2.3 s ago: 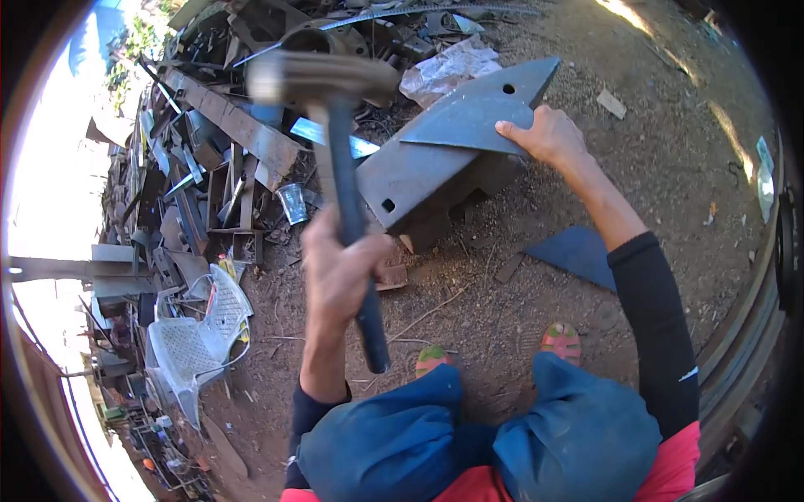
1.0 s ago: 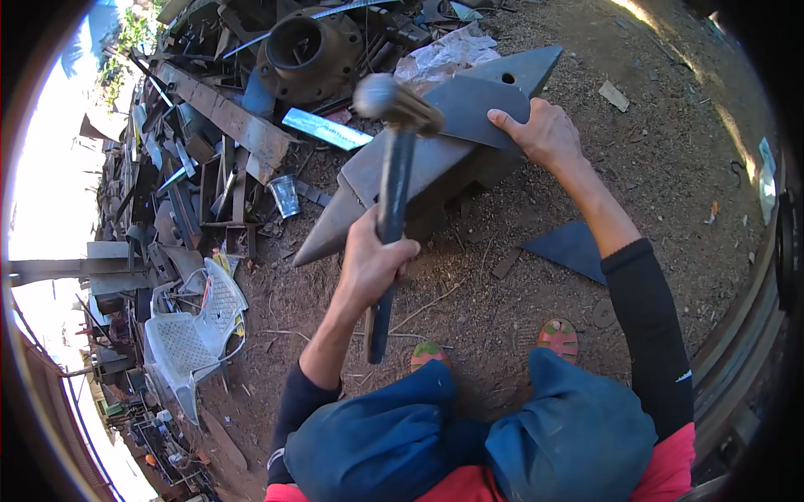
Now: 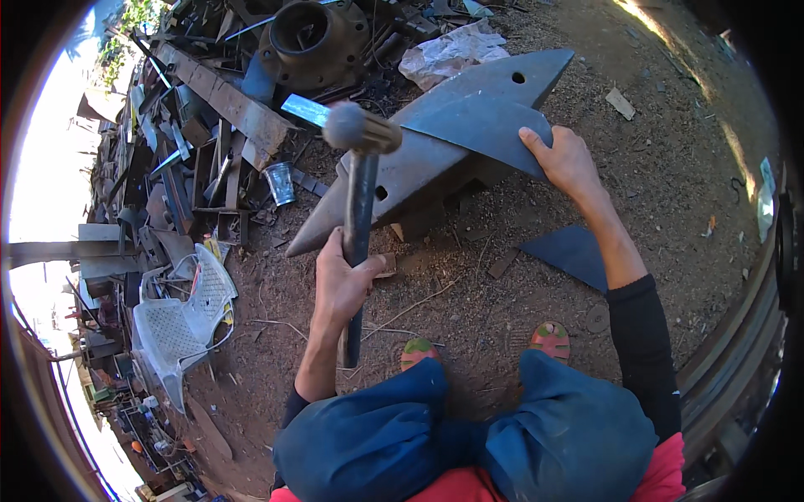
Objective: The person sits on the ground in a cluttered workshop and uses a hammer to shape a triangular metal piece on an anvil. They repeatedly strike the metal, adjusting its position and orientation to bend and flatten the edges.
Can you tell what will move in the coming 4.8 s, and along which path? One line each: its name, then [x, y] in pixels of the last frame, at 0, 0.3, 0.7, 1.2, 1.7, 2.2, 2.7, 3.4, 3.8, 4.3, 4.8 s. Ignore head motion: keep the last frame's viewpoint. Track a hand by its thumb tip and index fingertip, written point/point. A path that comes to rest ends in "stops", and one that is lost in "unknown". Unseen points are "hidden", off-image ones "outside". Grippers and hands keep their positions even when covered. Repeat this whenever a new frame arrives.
hammer with ribbed steel head and dark handle: [359, 207] [355, 215] [350, 236] [348, 252] [329, 278] stops
pointed steel plate: [484, 129] [496, 134] [499, 136] [496, 136] [496, 135] [495, 143] [483, 166] [442, 112] [466, 97] stops
left hand: [381, 255]/[366, 240] [384, 269]/[370, 259] [378, 285]/[370, 279] [379, 292]/[369, 291] [361, 302]/[352, 301] [368, 298]/[360, 301] stops
right hand: [523, 132]/[546, 149] [538, 143]/[550, 159] [538, 142]/[549, 157] [536, 142]/[549, 159] [538, 143]/[547, 160] [527, 161]/[526, 168] [500, 174]/[495, 174] [468, 143]/[486, 141] [482, 126]/[499, 130] stops

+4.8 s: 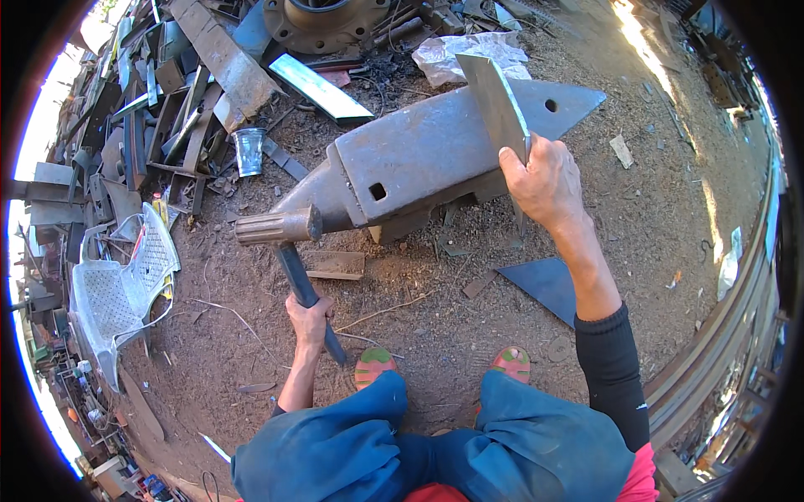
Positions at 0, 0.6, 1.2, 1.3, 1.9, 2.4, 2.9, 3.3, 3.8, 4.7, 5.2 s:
pointed steel plate: [500, 108] [490, 111] [488, 143] [508, 141] [503, 143] [502, 143] [502, 147] [496, 143] [471, 154] [504, 133] [509, 134]
right hand: [508, 150]/[519, 158] [504, 156]/[512, 161] [502, 210]/[513, 210] [510, 208]/[519, 210] [504, 209]/[514, 212] [502, 209]/[514, 214] [493, 222]/[505, 225] [497, 213]/[510, 215] [507, 198]/[533, 185] [526, 154]/[520, 177] [531, 162]/[521, 180]

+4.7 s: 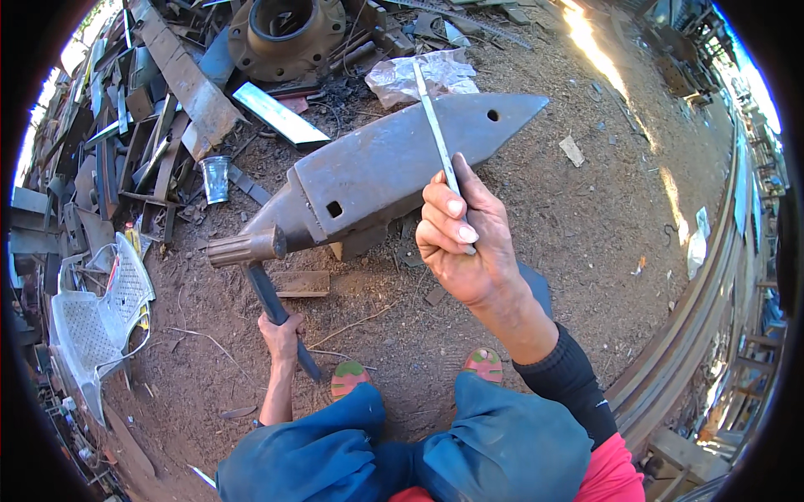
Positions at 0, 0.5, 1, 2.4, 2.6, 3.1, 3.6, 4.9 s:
pointed steel plate: [441, 144] [438, 145] [457, 161] [461, 106] [468, 104] [466, 104] [466, 109] [506, 142]
right hand: [464, 161]/[457, 182] [469, 168]/[458, 185] [467, 221]/[469, 209] [436, 137]/[454, 141] [441, 132]/[459, 136] [439, 128]/[457, 132] [442, 135]/[458, 137] [548, 148]/[537, 161]

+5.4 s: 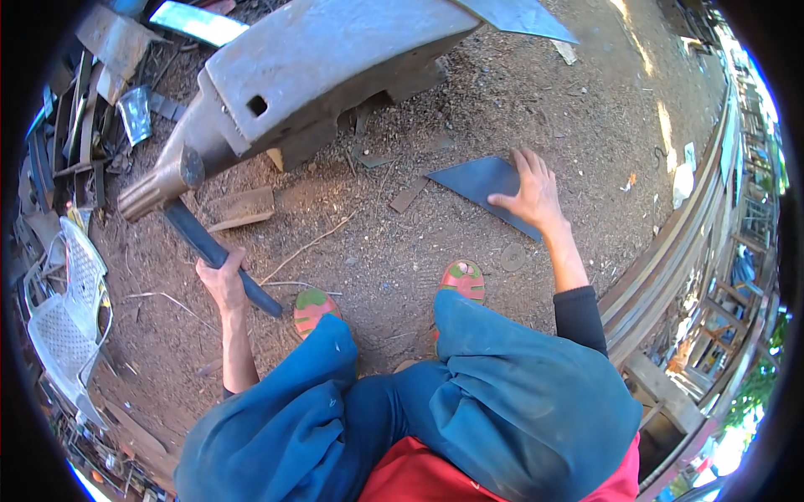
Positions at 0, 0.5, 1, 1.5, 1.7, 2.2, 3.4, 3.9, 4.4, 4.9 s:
hammer with ribbed steel head and dark handle: [188, 228] [191, 231] [189, 232] [195, 230] [192, 236] [175, 245] stops
pointed steel plate: [484, 186] [473, 184] [496, 164] [385, 124] [378, 143] [368, 162] [318, 28] [309, 33] [307, 27] [312, 20]
left hand: [238, 247]/[230, 248] [240, 248]/[232, 253] [238, 250]/[233, 257] [241, 250]/[235, 258] [236, 252]/[224, 249] [409, 312]/[405, 236] [366, 90]/[333, 74] [362, 93]/[321, 86] [353, 82]/[322, 64] [359, 75]/[328, 59]
right hand: [494, 194]/[519, 148] [489, 209]/[508, 158] [471, 202]/[517, 137] [410, 73]/[351, 118] [398, 89]/[343, 139] [380, 111]/[351, 156] [371, 44]/[336, 84] [364, 47]/[327, 88] stops

